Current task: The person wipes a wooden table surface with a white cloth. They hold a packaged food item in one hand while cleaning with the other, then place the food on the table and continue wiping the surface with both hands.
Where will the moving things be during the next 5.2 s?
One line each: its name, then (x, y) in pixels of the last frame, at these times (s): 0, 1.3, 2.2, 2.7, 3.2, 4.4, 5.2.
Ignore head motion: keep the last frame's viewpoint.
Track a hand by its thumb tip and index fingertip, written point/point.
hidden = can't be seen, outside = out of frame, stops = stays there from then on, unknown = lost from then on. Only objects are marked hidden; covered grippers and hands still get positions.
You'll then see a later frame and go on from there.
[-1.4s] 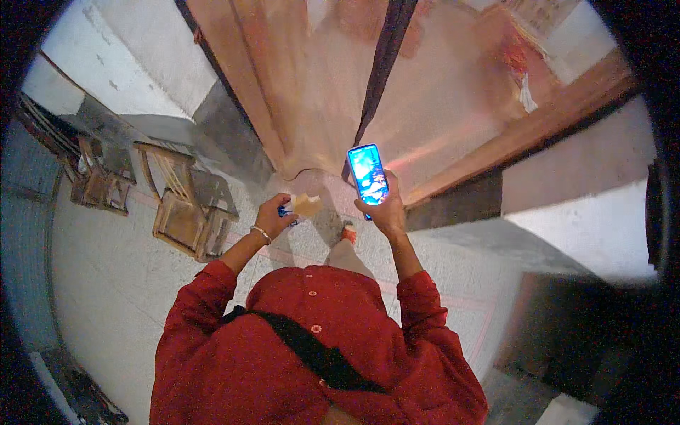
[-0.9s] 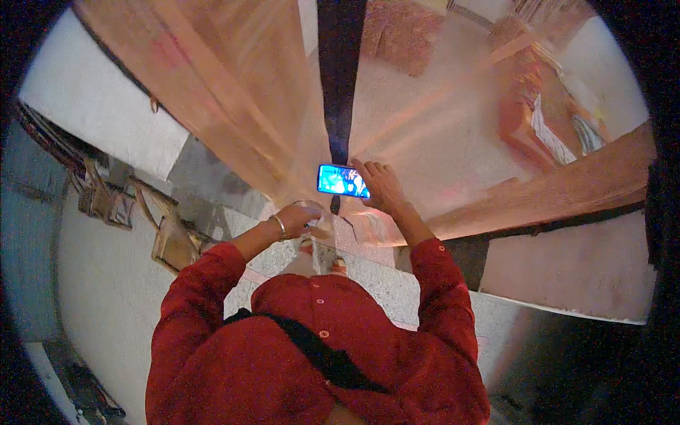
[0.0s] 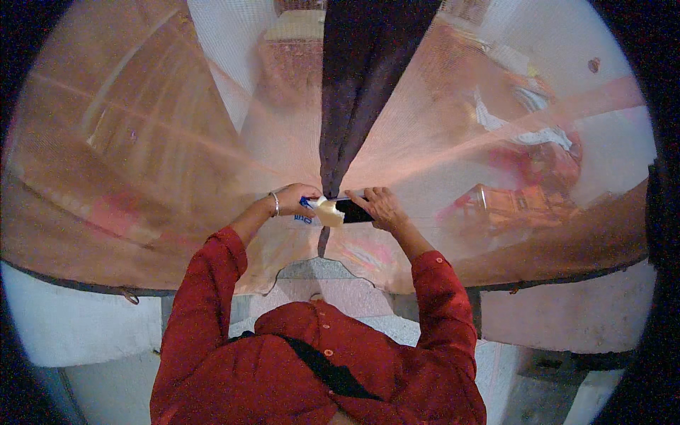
black smartphone: (353, 210) (511, 173) (444, 149) (436, 187) (459, 115) (481, 63) (460, 28)
ice cream sandwich in white and blue wrapper: (321, 210) (215, 141) (347, 64) (419, 66) (429, 54) (430, 35) (421, 22)
pink mesh curtain panel with black edge: (202, 143) (169, 221) hidden hidden hidden hidden hidden
pink mesh curtain panel with black edge: (489, 159) (470, 255) hidden hidden hidden hidden hidden
left hand: (315, 219)/(320, 201) (217, 145)/(200, 143) (347, 68)/(340, 61) (417, 67)/(416, 63) (427, 55)/(424, 51) (429, 35)/(427, 33) (420, 22)/(418, 20)
right hand: (373, 212)/(348, 191) (505, 170)/(507, 176) (436, 151)/(438, 157) (430, 180)/(432, 187) (452, 114)/(454, 119) (476, 62)/(479, 67) (458, 31)/(457, 33)

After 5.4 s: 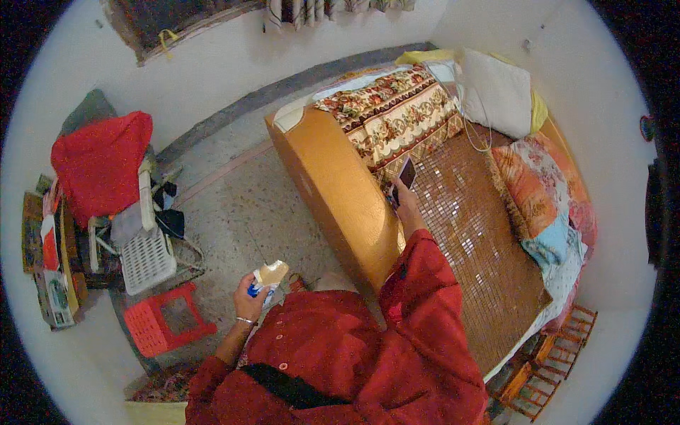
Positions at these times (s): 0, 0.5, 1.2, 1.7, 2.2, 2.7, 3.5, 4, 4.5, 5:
black smartphone: (404, 178) (392, 128) (385, 108) hidden hidden hidden hidden hidden hidden hidden
ice cream sandwich in white and blue wrapper: (268, 279) (253, 232) (234, 225) (191, 316) (230, 363) (263, 369) (276, 407) (267, 422) (262, 424) outside
left hand: (267, 288)/(255, 275) (253, 240)/(242, 232) (241, 235)/(225, 231) (199, 320)/(191, 326) (230, 364)/(236, 370) (263, 366)/(273, 375) (274, 408)/(282, 407) (265, 422)/(272, 420) (257, 424)/(264, 421) outside
right hand: (394, 177)/(391, 184) (386, 127)/(384, 134) (293, 110)/(294, 103) (242, 282)/(235, 281) (239, 297)/(240, 291) (208, 301)/(206, 299) (176, 362)/(177, 360) outside outside outside

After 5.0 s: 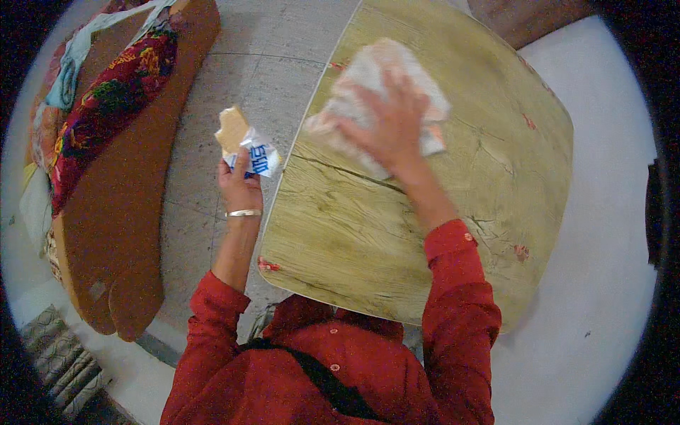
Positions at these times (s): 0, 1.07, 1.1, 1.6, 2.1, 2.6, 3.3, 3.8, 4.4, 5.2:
ice cream sandwich in white and blue wrapper: (245, 145) (241, 122) (242, 123) (264, 126) (279, 123) (254, 112) (253, 110) (251, 115) (257, 110) (263, 135)
white and peach cloth: (380, 106) (354, 188) (374, 205) (471, 249) (513, 234) (500, 278) (499, 286) (504, 272) (460, 248) (476, 242)
left hand: (245, 152)/(236, 148) (241, 131)/(229, 123) (242, 133)/(230, 124) (259, 136)/(250, 118) (276, 133)/(265, 112) (251, 121)/(247, 104) (248, 119)/(246, 104) (248, 123)/(243, 108) (250, 117)/(250, 104) (248, 149)/(262, 127)
right hand: (353, 121)/(362, 91) (330, 214)/(323, 194) (349, 223)/(344, 203) (459, 257)/(472, 241) (506, 226)/(521, 218) (493, 275)/(506, 267) (492, 283)/(506, 276) (499, 269)/(513, 261) (447, 258)/(458, 240) (464, 250)/(476, 234)

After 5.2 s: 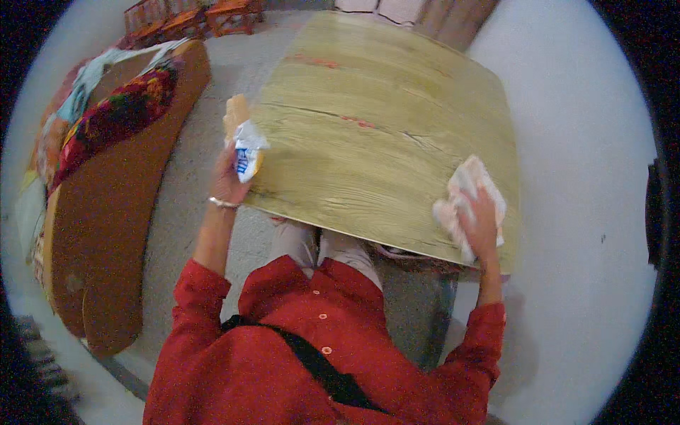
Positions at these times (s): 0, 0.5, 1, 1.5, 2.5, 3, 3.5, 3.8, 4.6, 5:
ice cream sandwich in white and blue wrapper: (243, 138) (260, 141) (261, 140) (251, 143) (259, 138) (257, 142) (252, 141) (252, 142) (263, 141) (295, 308)
white and peach cloth: (471, 206) (418, 193) (477, 154) (487, 235) (471, 149) (476, 207) (378, 176) (482, 235) (489, 205) (478, 226)
left hand: (231, 150)/(242, 133) (251, 147)/(255, 134) (253, 145)/(253, 133) (242, 147)/(243, 135) (253, 141)/(253, 129) (249, 147)/(248, 134) (246, 145)/(246, 131) (244, 147)/(244, 133) (259, 150)/(252, 131) (255, 291)/(263, 269)
right hand: (461, 211)/(466, 192) (407, 206)/(408, 180) (455, 145)/(464, 133) (469, 238)/(477, 217) (451, 141)/(462, 131) (459, 211)/(465, 188) (358, 191)/(358, 161) (463, 239)/(473, 216) (477, 200)/(489, 183) (467, 229)/(475, 206)

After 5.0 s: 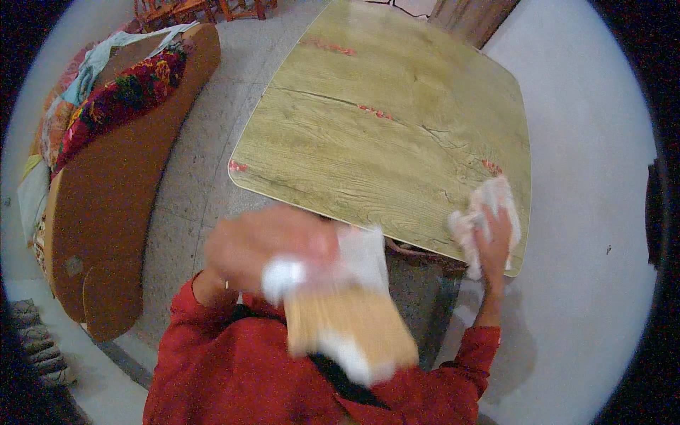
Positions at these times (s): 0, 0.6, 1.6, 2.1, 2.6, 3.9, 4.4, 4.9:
ice cream sandwich in white and blue wrapper: (340, 303) (342, 380) (336, 171) (390, 176) (511, 114) (407, 152) (431, 191) (441, 193)
white and peach cloth: (487, 225) (461, 209) (496, 192) stops
left hand: (299, 288)/(309, 267) (234, 420)/outside (329, 173)/(321, 142) (369, 180)/(363, 150) (327, 147)/(322, 112) (395, 169)/(395, 148) (395, 203)/(398, 146) (396, 207)/(401, 153)
right hand: (476, 226)/(484, 205) (455, 213)/(459, 190) (446, 176)/(469, 155) (376, 190)/(380, 171) (505, 120)/(505, 119) (436, 153)/(423, 135) (464, 148)/(453, 141) (485, 133)/(476, 124)

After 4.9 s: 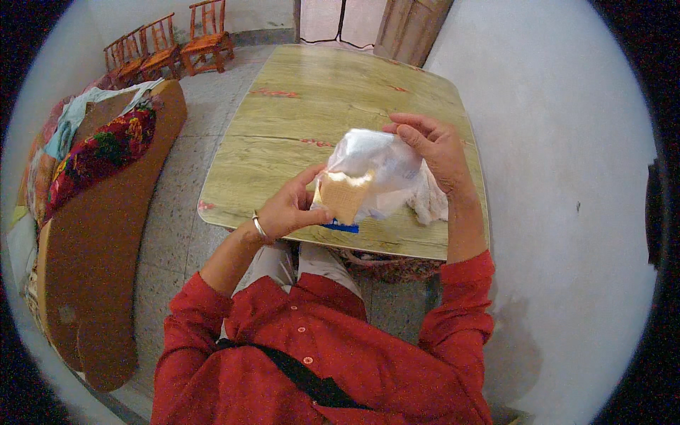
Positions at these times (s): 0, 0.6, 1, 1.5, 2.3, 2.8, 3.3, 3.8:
ice cream sandwich in white and blue wrapper: (357, 185) (357, 170) (346, 138) (355, 136) (449, 113) stops
white and peach cloth: (428, 197) (428, 197) (428, 197) (428, 197) (428, 197) (399, 171) (334, 171) (261, 182)
left hand: (334, 214)/(334, 168) (335, 200)/(337, 168) (339, 175)/(328, 146) (313, 148)/(317, 140) (296, 192)/(289, 162) (299, 188)/(289, 156) (366, 185)/(349, 147) (274, 194)/(265, 160)
right hand: (401, 130)/(394, 126) (405, 134)/(410, 127) (349, 184)/(349, 177) (367, 174)/(367, 163) (448, 121)/(455, 128) (378, 174)/(396, 154) (464, 178)/(473, 172) (464, 195)/(479, 187)

